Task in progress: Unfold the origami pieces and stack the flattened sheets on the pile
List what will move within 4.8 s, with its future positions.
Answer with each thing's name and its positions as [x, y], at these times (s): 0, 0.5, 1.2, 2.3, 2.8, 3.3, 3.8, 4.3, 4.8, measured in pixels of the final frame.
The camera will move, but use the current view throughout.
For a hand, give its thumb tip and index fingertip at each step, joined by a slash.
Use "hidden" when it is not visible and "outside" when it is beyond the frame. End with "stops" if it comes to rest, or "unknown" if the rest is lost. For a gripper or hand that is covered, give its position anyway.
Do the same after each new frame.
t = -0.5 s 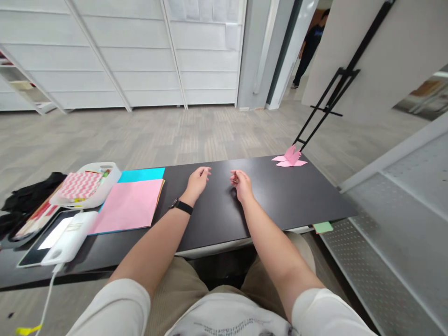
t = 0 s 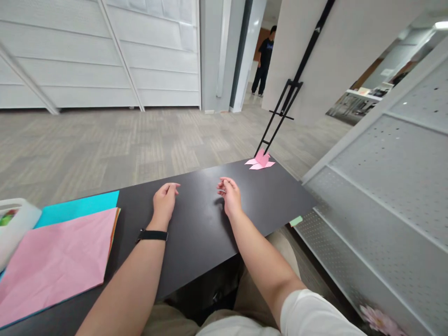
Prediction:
pink origami paper: [262, 162] [260, 162] [238, 171] hidden [187, 198] [188, 198] [192, 197] [178, 188] [185, 185]
right hand: [224, 181]/[222, 180] [264, 168]/[263, 166] [245, 168]/[241, 170] [194, 179]/[194, 176] [193, 179]/[193, 179] [194, 178]/[192, 179] [194, 179]/[197, 182] [188, 186]/[185, 182] [188, 185]/[191, 188]

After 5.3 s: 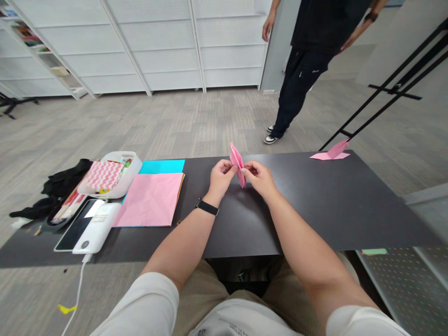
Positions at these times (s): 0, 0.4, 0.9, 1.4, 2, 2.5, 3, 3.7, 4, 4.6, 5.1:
pink origami paper: [238, 165] [242, 166] [248, 160] [241, 157] [237, 160] [236, 164] [238, 166] [234, 163] [234, 162] [242, 173] [239, 172]
left hand: [239, 166]/[234, 167] [242, 168]/[236, 165] [245, 173]/[240, 165] [244, 172]/[239, 167] [242, 169]/[240, 165] [243, 170]/[241, 166] [241, 169]/[239, 169] [236, 166]/[236, 165] [240, 167]/[236, 162] [242, 176]/[244, 174] [244, 174]/[245, 172]
right hand: [241, 170]/[242, 170] [246, 165]/[245, 167] [249, 163]/[250, 163] [244, 167]/[245, 164] [247, 169]/[243, 169] [248, 168]/[244, 166] [246, 168]/[245, 170] [245, 170]/[241, 168] [248, 167]/[244, 168] [249, 166]/[246, 161] [246, 170]/[244, 170]

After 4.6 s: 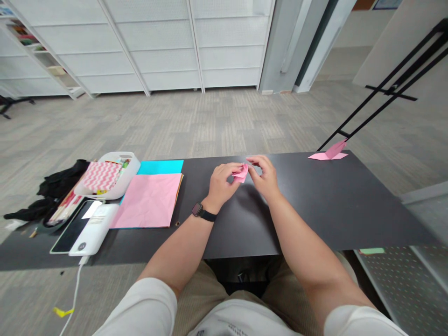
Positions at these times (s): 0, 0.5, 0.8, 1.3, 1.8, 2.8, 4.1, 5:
pink origami paper: [241, 174] [237, 172] [236, 171] [239, 165] [243, 162] [243, 165] [241, 169] [239, 165]
left hand: [240, 176]/[242, 174] [243, 175]/[243, 172] [241, 172]/[242, 172] [241, 170]/[235, 163] [242, 172]/[238, 164] [238, 169]/[232, 161] [239, 171]/[234, 167] [237, 169]/[233, 159]
right hand: [248, 166]/[244, 161] [245, 170]/[242, 170] [242, 173]/[240, 173] [247, 167]/[247, 170] [251, 163]/[250, 165] [247, 166]/[248, 165] [245, 169]/[247, 164] [248, 166]/[245, 160]

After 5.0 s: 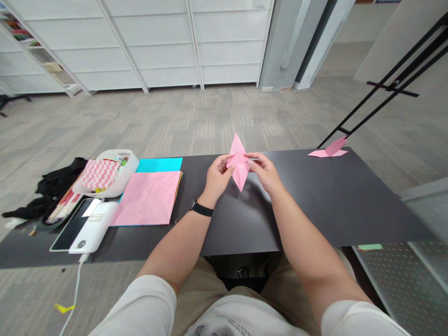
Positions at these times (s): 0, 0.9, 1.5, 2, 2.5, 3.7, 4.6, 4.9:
pink origami paper: [239, 162] [242, 169] [231, 160] [233, 163] [237, 160] [246, 167] [236, 170] [237, 173]
left hand: [236, 166]/[233, 156] [240, 167]/[236, 170] [226, 158]/[227, 161] [228, 160]/[231, 164] [227, 158]/[223, 156] [223, 164]/[220, 157] [217, 157]/[217, 167] [216, 158]/[218, 166]
right hand: [248, 163]/[245, 157] [249, 163]/[248, 163] [243, 167]/[241, 168] [241, 173]/[238, 170] [247, 163]/[246, 166] [273, 153]/[272, 156] [257, 170]/[258, 161] [259, 166]/[260, 160]

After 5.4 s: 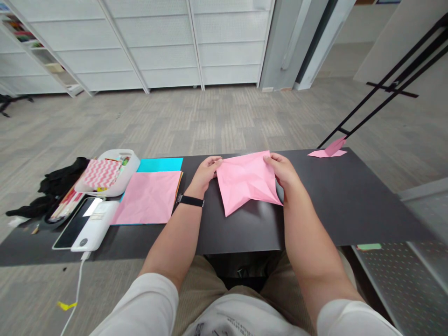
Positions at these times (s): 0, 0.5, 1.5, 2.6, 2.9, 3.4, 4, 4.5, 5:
pink origami paper: [247, 179] [249, 179] [239, 159] [244, 174] [239, 185] [246, 191] stops
left hand: [224, 160]/[222, 161] [225, 162]/[221, 163] [226, 162]/[224, 162] [217, 165]/[222, 161] [225, 176]/[228, 172] [249, 195]/[246, 177] [250, 197]/[246, 178] [238, 191]/[233, 172] [251, 202]/[248, 183]
right hand: [262, 158]/[263, 159] [264, 156]/[266, 160] [258, 158]/[260, 155] [270, 159]/[265, 161] [259, 183]/[259, 180] [262, 181]/[260, 174] [262, 178]/[264, 164] [249, 195]/[248, 177] [249, 196]/[247, 177]

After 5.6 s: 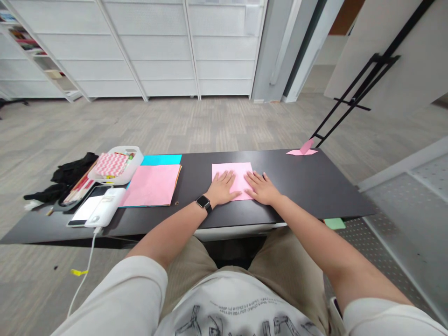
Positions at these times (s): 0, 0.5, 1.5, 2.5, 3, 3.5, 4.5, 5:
pink origami paper: [234, 181] [232, 181] [233, 181] [148, 162] [161, 185] [154, 186] stops
left hand: [240, 193]/[237, 175] [218, 175]/[215, 165] [235, 201]/[233, 196] [116, 130]/[124, 133] [157, 162]/[162, 163] [185, 185]/[177, 174] [180, 183]/[171, 170] [224, 177]/[220, 166]
right hand: [246, 191]/[243, 176] [245, 190]/[243, 176] [247, 187]/[244, 176] [258, 178]/[256, 168] [257, 177]/[257, 168] [257, 179]/[257, 170] [256, 180]/[256, 173] [260, 179]/[257, 173]

